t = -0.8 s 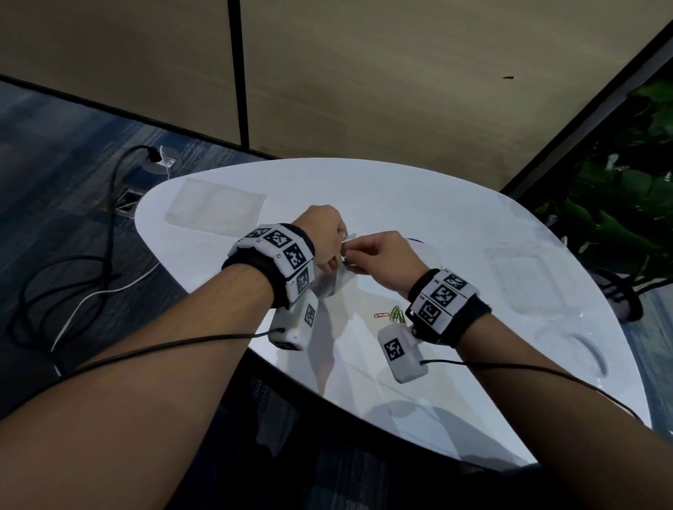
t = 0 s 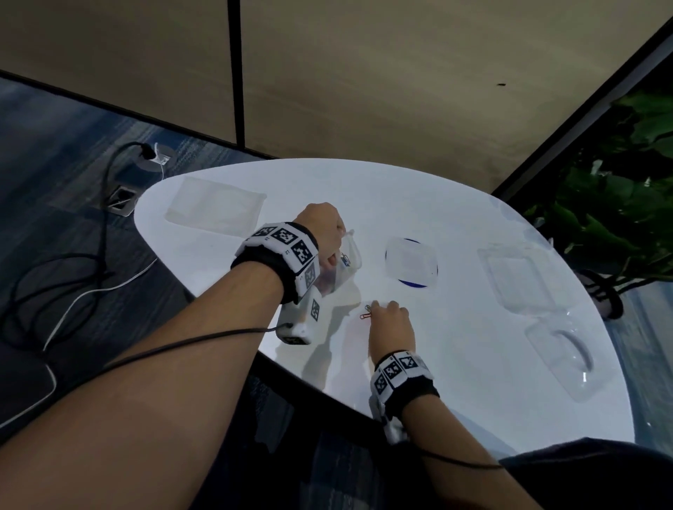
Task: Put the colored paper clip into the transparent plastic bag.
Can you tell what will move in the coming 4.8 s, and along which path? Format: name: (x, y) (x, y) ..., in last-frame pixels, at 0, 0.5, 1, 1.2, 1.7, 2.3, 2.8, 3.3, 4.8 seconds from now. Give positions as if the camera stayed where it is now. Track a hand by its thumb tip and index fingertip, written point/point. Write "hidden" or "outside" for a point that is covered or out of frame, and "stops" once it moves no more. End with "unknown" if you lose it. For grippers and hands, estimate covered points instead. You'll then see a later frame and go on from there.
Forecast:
clear plastic bag of colored paper clips: (339, 265) (342, 266) (346, 268) (342, 272) (340, 265) (338, 266) (340, 266) (340, 266) (373, 296)
yellow-green paper clips: (378, 311) (369, 311) (384, 246) (356, 243) hidden hidden hidden hidden hidden
left hand: (335, 234)/(340, 244) (338, 235)/(341, 244) (341, 238)/(348, 249) (342, 236)/(349, 250) (334, 239)/(340, 238) (332, 238)/(339, 239) (335, 241)/(342, 241) (338, 241)/(342, 242) (389, 252)/(395, 267)
right hand: (383, 324)/(376, 307) (385, 306)/(381, 308) (387, 257)/(389, 254) (360, 249)/(361, 247) (357, 321)/(373, 319) (369, 323)/(359, 321) (367, 333)/(361, 332) (372, 341)/(370, 333) (400, 276)/(400, 283)

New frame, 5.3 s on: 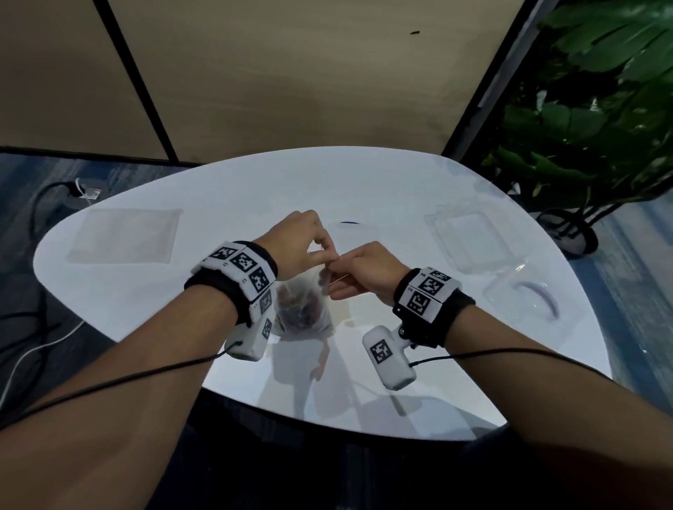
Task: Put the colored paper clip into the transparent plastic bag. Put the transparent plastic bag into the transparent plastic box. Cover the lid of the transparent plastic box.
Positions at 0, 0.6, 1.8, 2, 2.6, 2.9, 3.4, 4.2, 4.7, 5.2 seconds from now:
clear plastic bag of colored paper clips: (303, 303) (343, 276) stops
empty transparent plastic bag: (125, 236) (125, 236) (247, 230) (334, 207) (460, 324) (452, 320) (452, 307) hidden hidden hidden
transparent plastic box: (470, 239) (470, 239) (427, 269) (435, 277) (441, 300) stops
transparent box lid with handle: (533, 302) (533, 302) (533, 302) (533, 302) (522, 291) (534, 296) (542, 287) (442, 290) (439, 296) (438, 293)
left hand: (336, 255)/(333, 256) (262, 236)/(258, 230) (246, 232)/(236, 240) (321, 208)/(332, 209) (466, 332)/(451, 319) (444, 314)/(454, 319) (442, 292)/(459, 281) (406, 268)/(400, 262) (416, 294)/(405, 276) (418, 293)/(408, 284)
right hand: (332, 268)/(324, 279) (383, 248)/(382, 253) (420, 309)/(416, 292) (458, 321)/(443, 308) (535, 298)/(529, 299) (520, 309)/(572, 306) (552, 294)/(614, 280) (483, 297)/(483, 293) (498, 307)/(493, 291) (501, 295)/(506, 289)

